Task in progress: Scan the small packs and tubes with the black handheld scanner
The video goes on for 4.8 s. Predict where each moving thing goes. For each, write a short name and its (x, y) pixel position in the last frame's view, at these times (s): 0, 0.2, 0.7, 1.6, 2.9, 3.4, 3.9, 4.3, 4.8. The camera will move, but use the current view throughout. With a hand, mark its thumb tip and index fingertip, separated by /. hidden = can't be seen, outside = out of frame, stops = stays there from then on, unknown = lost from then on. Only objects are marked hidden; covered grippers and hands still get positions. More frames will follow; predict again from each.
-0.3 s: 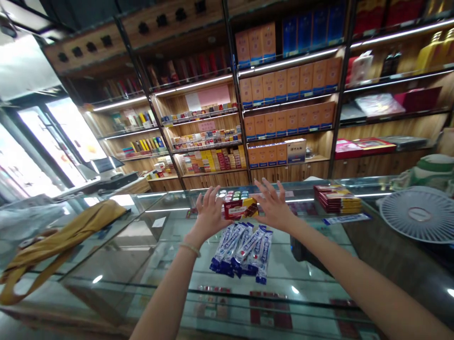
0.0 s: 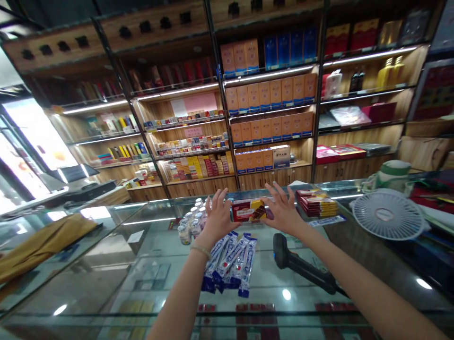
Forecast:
red and yellow snack pack: (250, 211) (259, 208) (268, 206) (276, 212) (278, 212) (280, 210) (277, 212) stops
left hand: (240, 224)/(233, 206) (250, 219)/(244, 203) (259, 216)/(254, 200) (272, 219)/(270, 202) (283, 226)/(270, 205) (277, 224)/(269, 198) (272, 224)/(268, 204) (269, 221)/(264, 203) (268, 223)/(264, 204)
right hand: (263, 218)/(261, 201) (272, 215)/(272, 198) (280, 213)/(280, 197) (280, 219)/(279, 201) (285, 220)/(283, 202) (287, 217)/(285, 201) (283, 219)/(280, 202) (286, 218)/(285, 195) (287, 265)/(292, 245)

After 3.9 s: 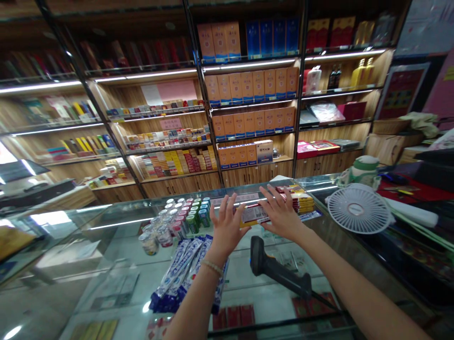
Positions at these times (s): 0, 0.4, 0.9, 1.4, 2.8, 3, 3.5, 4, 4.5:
black handheld barcode scanner: (277, 269) (277, 269) (273, 265) (273, 263) (271, 261) (269, 263) (274, 268) stops
right hand: (261, 221)/(258, 203) (263, 222)/(262, 196) (263, 272)/(269, 249) (273, 270)/(271, 256) (267, 266)/(270, 255) (264, 269)/(269, 258) (264, 260)/(266, 238) (264, 220)/(261, 200) (265, 220)/(266, 203)

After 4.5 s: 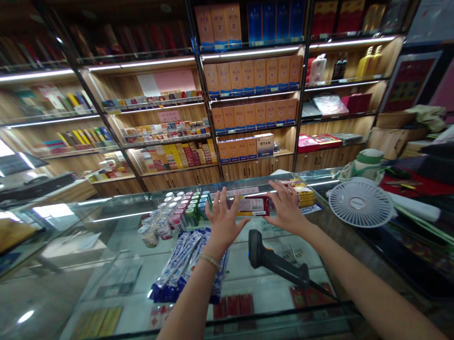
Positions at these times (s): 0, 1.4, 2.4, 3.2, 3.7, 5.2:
red and yellow snack pack: (253, 205) (258, 204) (261, 201) (296, 179) (298, 181) (296, 187)
left hand: (247, 219)/(239, 194) (244, 208)/(245, 212) (252, 214)/(244, 195) (285, 189)/(276, 180) (290, 188)/(281, 182) (272, 193)/(267, 174)
right hand: (265, 214)/(266, 196) (265, 212)/(268, 194) (271, 209)/(272, 191) (306, 185)/(308, 179) (309, 189)/(310, 182) (287, 195)/(289, 176)

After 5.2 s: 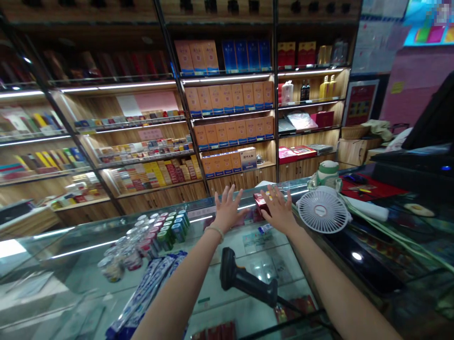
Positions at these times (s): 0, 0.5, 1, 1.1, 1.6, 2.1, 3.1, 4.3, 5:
long blue and white candy pack: hidden hidden (182, 292) (182, 292) (182, 292) (180, 290) (223, 232) (226, 232) (226, 233)
left hand: (248, 209)/(243, 191) (222, 219)/(218, 202) (183, 248)/(178, 229) (176, 255)/(170, 236) (161, 302)/(157, 287) (165, 315)/(160, 311) (210, 242)/(207, 244) (217, 238)/(214, 238) (217, 239)/(213, 231)
right hand: (261, 210)/(261, 192) (241, 219)/(237, 205) (211, 236)/(208, 221) (204, 243)/(201, 227) (193, 271)/(189, 262) (197, 275)/(192, 269) (238, 221)/(240, 223) (236, 231)/(235, 226) (235, 231)/(239, 234)

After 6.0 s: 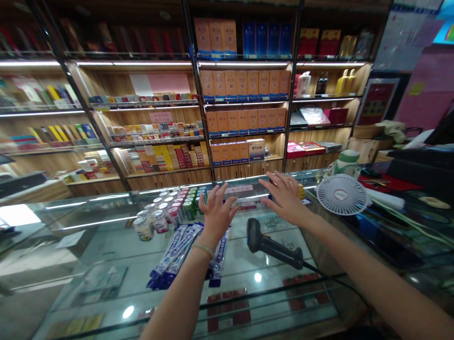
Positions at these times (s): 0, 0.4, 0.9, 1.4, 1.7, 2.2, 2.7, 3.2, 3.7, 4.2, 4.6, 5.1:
black handheld barcode scanner: (272, 247) (272, 247) (264, 242) (279, 223) (278, 224) (270, 229) (262, 238) (268, 250) stops
left hand: (236, 208)/(235, 201) (234, 206)/(235, 201) (234, 207)/(234, 201) (230, 204)/(229, 198) (229, 204)/(228, 197) (230, 204)/(228, 197) (230, 204)/(229, 197) (231, 205)/(230, 198) (232, 206)/(231, 198) (239, 207)/(237, 207) (243, 208)/(240, 212) (245, 210)/(242, 201)
right hand: (264, 198)/(259, 182) (259, 245)/(262, 223) (263, 246)/(264, 237) (272, 234)/(270, 224) (270, 236)/(271, 227) (271, 238)/(271, 231) (259, 244)/(264, 236) (258, 249)/(260, 232) (260, 206)/(255, 195) (261, 202)/(261, 200) (259, 208)/(258, 201) (262, 205)/(262, 197)

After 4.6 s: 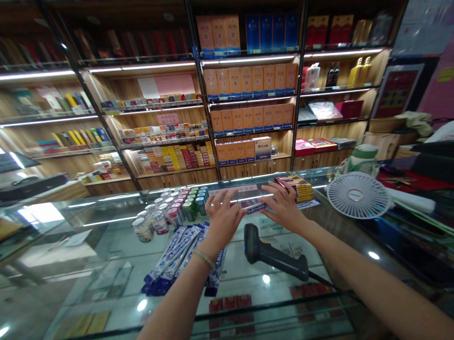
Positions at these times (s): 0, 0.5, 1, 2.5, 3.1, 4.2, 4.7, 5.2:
long blue and white candy pack: (254, 207) (256, 202) (258, 201) (305, 202) (304, 203) (310, 210) stops
left hand: (244, 210)/(241, 214) (245, 212)/(242, 202) (241, 209)/(239, 202) (293, 211)/(289, 200) (293, 212)/(289, 200) (235, 210)/(230, 195) (175, 240)/(172, 223) (168, 273)/(161, 265)
right hand: (261, 209)/(260, 202) (265, 206)/(265, 198) (274, 204)/(274, 192) (321, 201)/(317, 196) (319, 201)/(315, 194) (268, 196)/(262, 187) (215, 223)/(210, 211) (200, 244)/(191, 235)

